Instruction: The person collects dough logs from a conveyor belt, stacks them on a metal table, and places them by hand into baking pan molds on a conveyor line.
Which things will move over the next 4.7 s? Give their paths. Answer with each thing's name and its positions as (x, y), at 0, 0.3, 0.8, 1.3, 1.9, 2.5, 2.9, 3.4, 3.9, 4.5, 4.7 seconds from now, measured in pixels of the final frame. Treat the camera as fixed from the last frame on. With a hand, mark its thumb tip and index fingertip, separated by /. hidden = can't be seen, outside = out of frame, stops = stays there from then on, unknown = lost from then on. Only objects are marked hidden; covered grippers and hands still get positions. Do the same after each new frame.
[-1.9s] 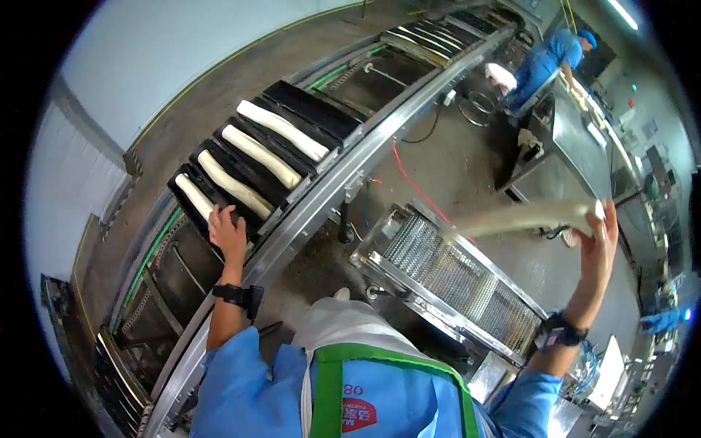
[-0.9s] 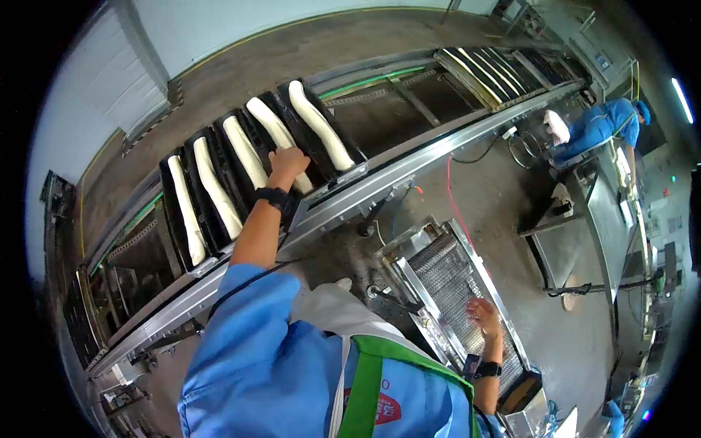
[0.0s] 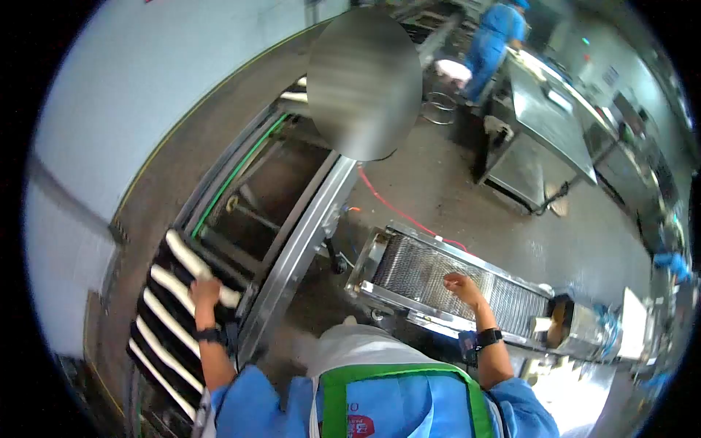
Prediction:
white dough log: (199, 269) (187, 282) hidden hidden hidden hidden hidden hidden hidden hidden hidden
white dough log: (541, 324) (541, 324) (541, 324) (541, 319) (607, 376) outside outside outside outside hidden hidden
white dough log: hidden hidden hidden hidden (607, 369) (607, 369) (607, 369) (607, 369) (599, 339) (578, 320) (578, 326)
left hand: (218, 284)/(213, 281) (195, 278)/(193, 277) (316, 217)/(316, 211) (449, 279)/(445, 273) (497, 304)/(496, 302) (513, 324)/(511, 320) (519, 332)/(517, 329) (503, 318)/(512, 307) (498, 321)/(511, 298) (479, 303)/(485, 287) (474, 302)/(486, 285)
right hand: (446, 283)/(446, 276) (464, 292)/(472, 277) (485, 318)/(495, 306) (501, 315)/(505, 302) (627, 388)/(626, 385) outside outside outside outside (549, 421)/(554, 427) (559, 381)/(563, 383)

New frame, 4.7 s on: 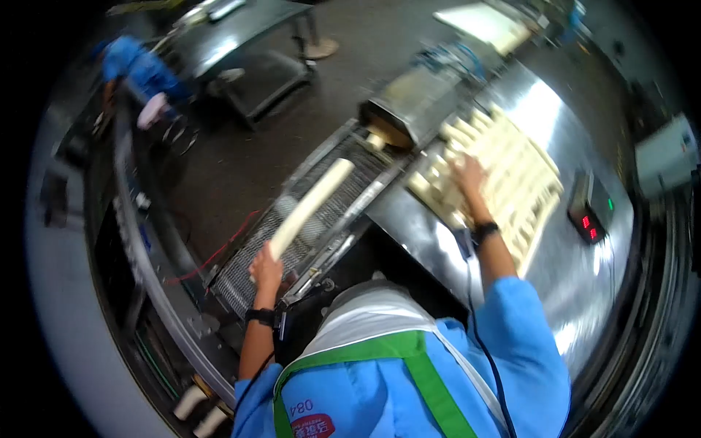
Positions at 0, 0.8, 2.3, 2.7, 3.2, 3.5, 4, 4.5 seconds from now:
white dough log: (308, 208) (182, 299) (180, 365) (179, 362) stops
pair of white dough logs: hidden (474, 177) (118, 292) (155, 333) (158, 330) (158, 330) (164, 328) (168, 327)
white dough log: (376, 140) (376, 140) (376, 140) (334, 155) (284, 177) (241, 192) (118, 273) (160, 301)
left hand: (277, 263)/(267, 244) (205, 283)/(215, 277) (190, 352)/(183, 357) (185, 351)/(183, 355) (187, 351)/(184, 354) (188, 347)/(186, 350) (171, 327)/(167, 329) (180, 327)/(176, 334)
right hand: (451, 165)/(462, 155) (450, 181)/(463, 172) (126, 264)/(125, 232) (164, 313)/(157, 310) (258, 194)/(245, 184) (200, 211)/(202, 208) (110, 288)/(111, 285) (200, 195)/(196, 191)

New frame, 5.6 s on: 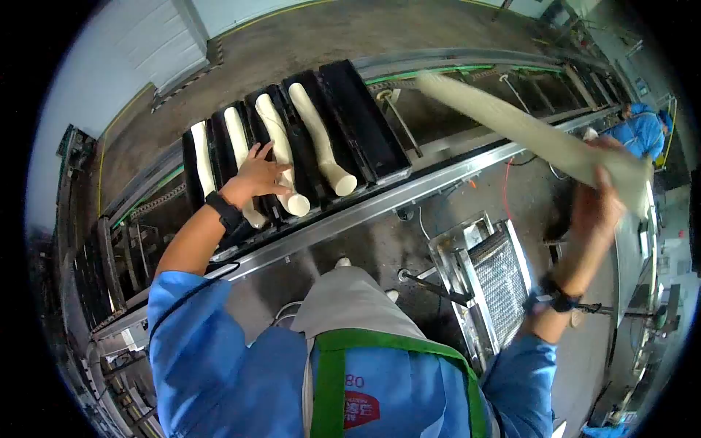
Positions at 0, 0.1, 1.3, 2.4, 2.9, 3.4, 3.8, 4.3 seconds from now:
white dough log: (204, 164) (204, 164) (204, 164) (201, 153) (267, 125) (318, 153) (318, 153) hidden
pair of white dough logs: (261, 159) (264, 157) (313, 131) (313, 131) (313, 131) (313, 131) (313, 131) hidden
white dough log: (319, 138) (319, 138) (311, 128) (373, 109) (373, 109) (373, 109) (373, 109) hidden
white dough log: (537, 134) (440, 105) (411, 94) (411, 94) (411, 94) (411, 94) (411, 94) hidden
white dough log: hidden hidden hidden hidden hidden (553, 218) (550, 209) (614, 308)
black five-slot baking pan: (290, 148) (290, 148) (277, 146) (281, 139) (345, 110) (352, 126) (352, 126) hidden
left hand: (288, 194)/(291, 165) (291, 188)/(294, 149) (317, 171)/(313, 144) (199, 177)/(197, 165) (241, 135)/(237, 140) (232, 136)/(229, 135) (320, 53)/(321, 52) (533, 179)/(533, 175)
right hand: (593, 169)/(603, 146) (463, 134)/(469, 109) (389, 173)/(387, 169) (399, 162)/(399, 156) (454, 146)/(454, 136) (501, 179)/(507, 164) (525, 191)/(533, 187) (621, 311)/(619, 314)

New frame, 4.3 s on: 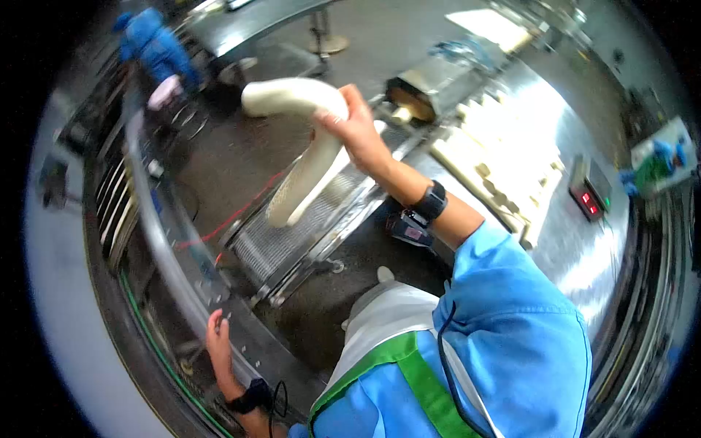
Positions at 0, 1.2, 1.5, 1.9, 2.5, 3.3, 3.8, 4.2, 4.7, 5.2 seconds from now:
white dough log: (318, 137) (428, 121) (476, 105) (480, 131) (479, 133) (479, 133) (479, 133) hidden hidden hidden
white dough log: (334, 172) (334, 172) (334, 172) (334, 172) (419, 153) (550, 194) (548, 194) (545, 202) stops
white dough log: hidden hidden hidden hidden (473, 114) (473, 114) (473, 114) (390, 115) (342, 135) (320, 154)
left hand: (223, 320)/(220, 311) (427, 124)/(411, 112) (481, 120)/(475, 104) (380, 157)/(373, 133) (416, 164)/(415, 154) (422, 166)/(426, 146) (320, 178)/(309, 162) (326, 161)/(327, 151) (332, 167)/(325, 150) (319, 176)/(320, 178)
right hand: (319, 114)/(329, 103) (433, 101)/(402, 114) (527, 89)/(516, 78) (462, 157)/(464, 148) (433, 136)/(414, 146) (532, 200)/(542, 189) (526, 212)/(532, 202) (508, 183)/(518, 167) (440, 148)/(449, 142) (459, 153)/(472, 144)

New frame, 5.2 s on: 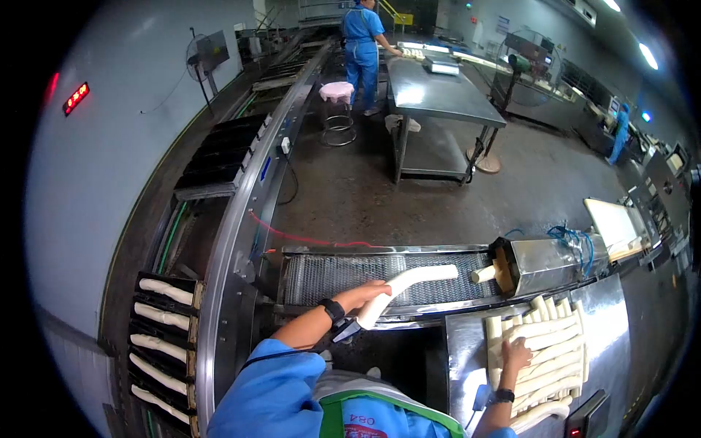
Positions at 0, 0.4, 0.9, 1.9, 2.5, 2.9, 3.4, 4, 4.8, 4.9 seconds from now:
white dough log: (405, 284) (337, 261) (188, 175) (200, 241) (162, 314) stops
pair of white dough logs: (542, 334) (528, 335) (518, 327) (198, 169) (213, 216) (201, 221) (185, 234) (190, 247) (159, 255) (159, 255)
white dough log: (483, 274) (483, 274) (483, 274) (483, 274) (483, 274) (401, 273) (271, 170) (199, 252) stops
white dough log: hidden hidden hidden hidden (408, 236) (408, 236) (408, 236) (408, 236) (229, 173) (197, 175)
left hand: (391, 293)/(390, 292) (356, 245)/(367, 244) (192, 167)/(192, 164) (226, 249)/(216, 239) (213, 239)/(215, 229) (196, 225)/(196, 221) (202, 235)/(200, 230) (191, 274)/(189, 275) stops
right hand: (506, 344)/(521, 342) (500, 331)/(516, 334) (499, 324)/(515, 331) (215, 159)/(223, 142) (306, 234)/(303, 224) (395, 251)/(394, 241) (221, 163)/(223, 164) (336, 234)/(337, 224) (268, 148)/(271, 133) (237, 153)/(236, 139)

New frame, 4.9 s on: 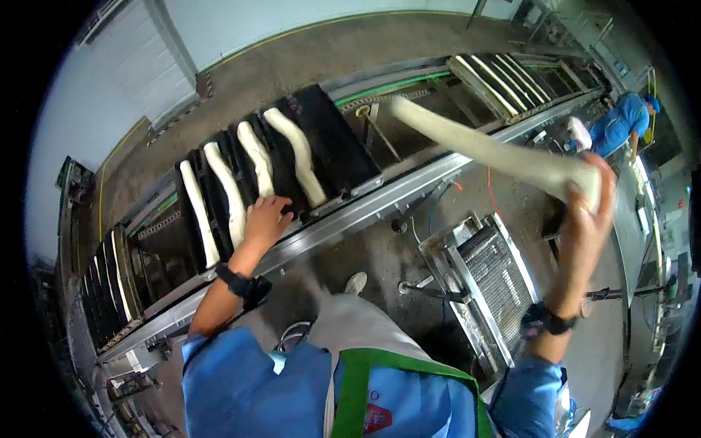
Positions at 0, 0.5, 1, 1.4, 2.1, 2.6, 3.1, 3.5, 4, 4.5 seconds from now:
white dough log: (298, 153) (264, 166) hidden hidden hidden hidden hidden hidden hidden hidden
white dough log: (498, 153) (315, 146) hidden hidden hidden hidden hidden hidden hidden hidden
white dough log: hidden (539, 366) (539, 366) (539, 366) (539, 366) (539, 366) (539, 366) (539, 366) (518, 252) (539, 247)
black five-slot baking pan: hidden hidden outside outside outside outside (486, 274) (247, 176) (289, 181) (397, 126)
left hand: (289, 216)/(288, 203) (303, 185)/(302, 165) (492, 229)/(499, 222) (486, 394)/(492, 397) outside outside (385, 201)/(394, 180) (152, 236)/(151, 222) (189, 212)/(189, 204) (310, 151)/(310, 146)
right hand: (573, 187)/(587, 158) (389, 214)/(386, 200) (488, 336)/(494, 333) outside outside outside (553, 364)/(549, 361) (345, 136)/(352, 134) (514, 251)/(523, 238) (555, 232)/(553, 229)

